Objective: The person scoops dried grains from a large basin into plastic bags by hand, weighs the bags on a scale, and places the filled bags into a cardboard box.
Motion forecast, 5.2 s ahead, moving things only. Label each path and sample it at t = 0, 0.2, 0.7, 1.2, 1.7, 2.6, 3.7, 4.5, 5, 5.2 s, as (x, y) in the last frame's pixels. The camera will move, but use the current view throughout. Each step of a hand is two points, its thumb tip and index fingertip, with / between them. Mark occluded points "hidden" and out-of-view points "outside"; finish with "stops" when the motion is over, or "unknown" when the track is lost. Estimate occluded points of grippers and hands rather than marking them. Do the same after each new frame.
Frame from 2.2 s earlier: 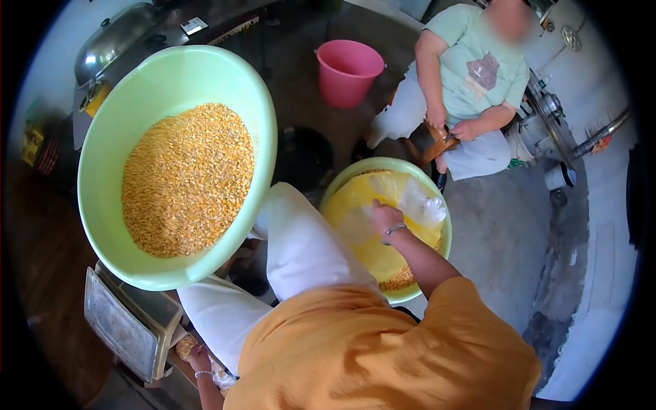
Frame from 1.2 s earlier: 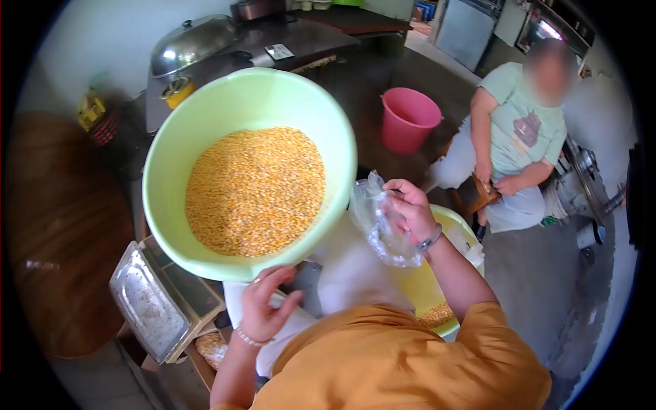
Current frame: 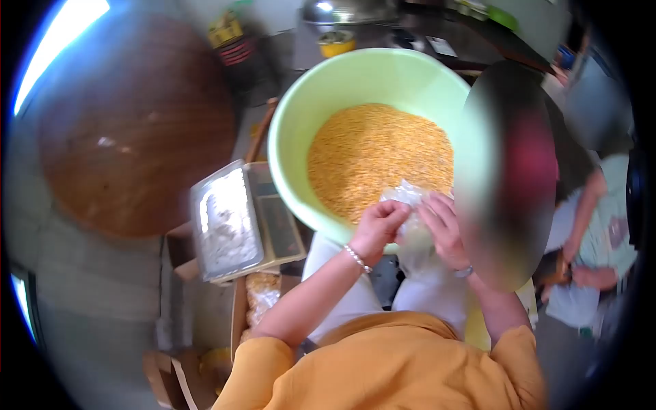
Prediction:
clear plastic bag: (412, 220) (389, 238) (370, 235) (424, 226) (440, 264) (389, 191) (375, 187) (373, 190) (369, 205) (368, 197)
left hand: (407, 207)/(410, 212) (365, 202)/(367, 193) (368, 218)/(371, 217) (397, 237)/(395, 233) (432, 248)/(445, 206) (349, 195)/(351, 185) (354, 180)/(347, 184) (347, 189)/(342, 181) (343, 192)/(341, 192) (345, 190)/(341, 191)
right hand: (436, 224)/(426, 208) (406, 219)/(402, 215) (376, 233)/(378, 244) (460, 197)/(453, 203) (447, 230)/(446, 227) (368, 218)/(366, 213) (390, 195)/(386, 191) (364, 205)/(366, 205) (369, 187)/(357, 184) (376, 172)/(368, 170)

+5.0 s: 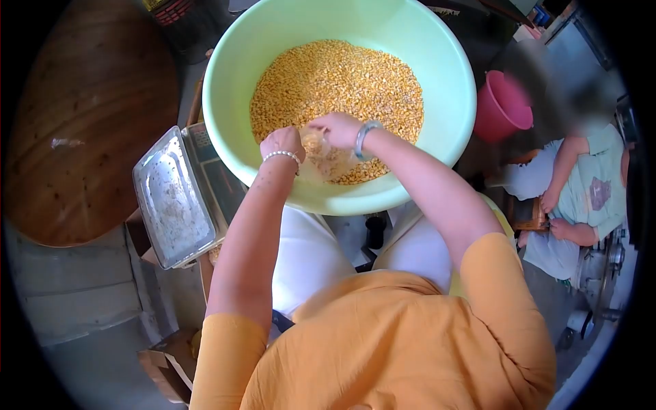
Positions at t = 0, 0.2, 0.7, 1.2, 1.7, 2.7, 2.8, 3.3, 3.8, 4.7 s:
clear plastic bag: (326, 156) (324, 147) (338, 147) (337, 150) (335, 152) (326, 144) (334, 144) (330, 147) (330, 147) (328, 154)
left hand: (294, 144)/(291, 144) (295, 142)/(291, 143) (308, 140)/(295, 143) (300, 149)/(295, 149) (298, 146)/(296, 147) (289, 143)/(285, 136) (290, 141)/(287, 136) (292, 141)/(290, 138) stops
right hand: (324, 135)/(309, 133) (330, 117)/(321, 115) (375, 140)/(378, 140) (368, 150)/(375, 144) (322, 124)/(332, 133) (343, 115)/(336, 114) (374, 98)/(370, 98) (359, 149)/(362, 144) (347, 164)/(337, 147) (312, 135)/(317, 142)

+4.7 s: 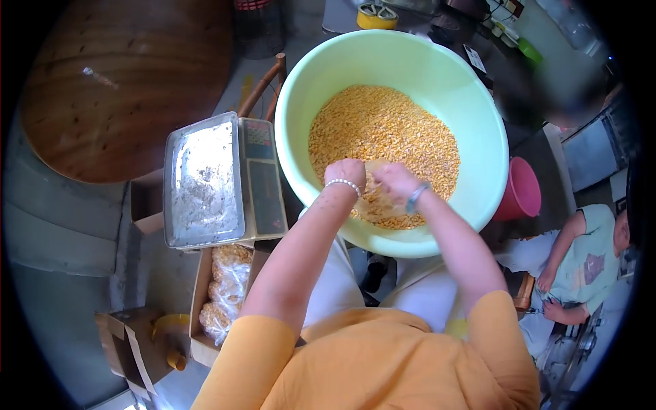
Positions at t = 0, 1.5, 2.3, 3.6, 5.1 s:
left hand: (356, 176)/(354, 176) (360, 178)/(352, 178) (371, 177)/(355, 176) (358, 180)/(354, 177) (359, 180)/(354, 177)
right hand: (374, 174)/(375, 182) (410, 194)/(415, 194) (415, 174)/(417, 183) (426, 158)/(422, 163) (390, 168)/(393, 179)

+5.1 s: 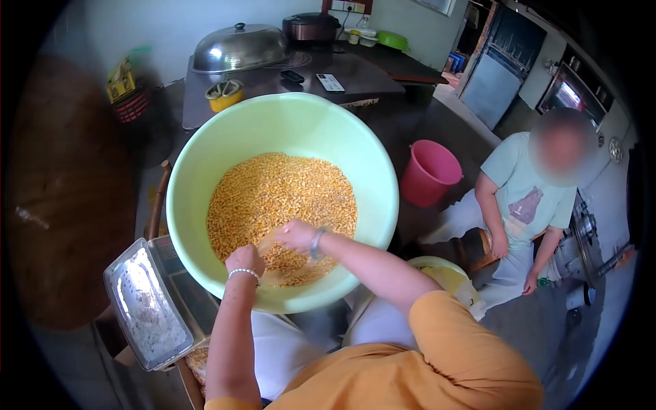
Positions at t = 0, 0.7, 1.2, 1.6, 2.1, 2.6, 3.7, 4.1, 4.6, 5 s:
right hand: (274, 238)/(281, 246) (301, 244)/(295, 242) (324, 231)/(326, 228) (306, 266)/(311, 259) (312, 262)/(319, 260) (272, 245)/(280, 249) outside outside outside (318, 301)/(327, 293)

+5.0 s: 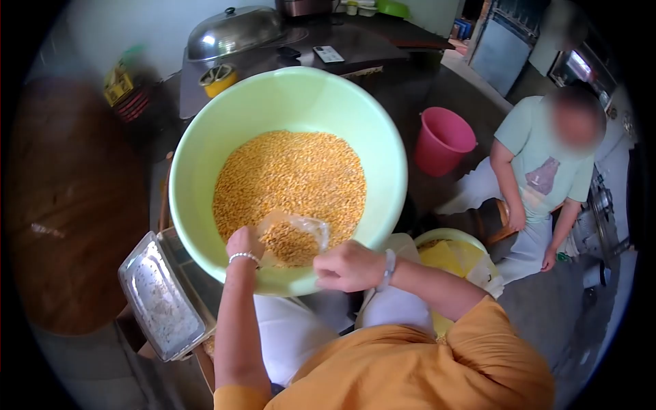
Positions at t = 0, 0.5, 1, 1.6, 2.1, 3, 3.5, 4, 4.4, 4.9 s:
right hand: (319, 284)/(328, 276) (320, 258)/(326, 255) (309, 206)/(319, 204) (305, 216)/(309, 210) (272, 237)/(275, 238) (329, 237)/(329, 236) (324, 186)/(325, 189) (273, 217)/(283, 208) (277, 211)/(284, 210) (289, 190)/(298, 197)

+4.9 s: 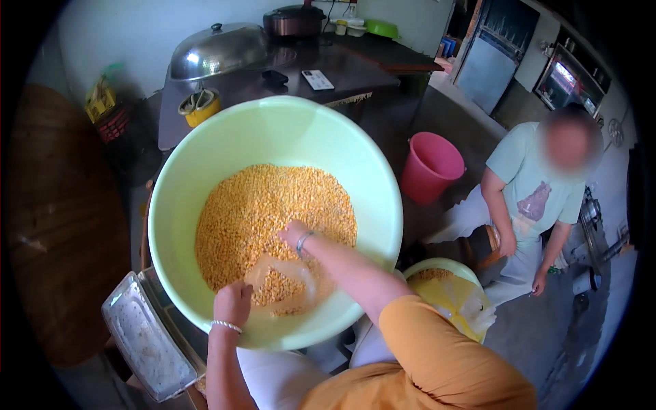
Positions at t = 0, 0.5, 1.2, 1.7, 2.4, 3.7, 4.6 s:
left hand: (251, 288)/(246, 294) (239, 280)/(239, 284) (250, 290)/(244, 292) (260, 302)/(254, 301) (242, 285)/(238, 289) (251, 290)/(247, 291) (248, 289)/(245, 293)
right hand: (276, 232)/(285, 238) (252, 272)/(260, 275) (286, 307)/(280, 305) (283, 232)/(286, 226) (253, 248)/(261, 247) (286, 292)/(281, 292) (234, 270)/(239, 267)

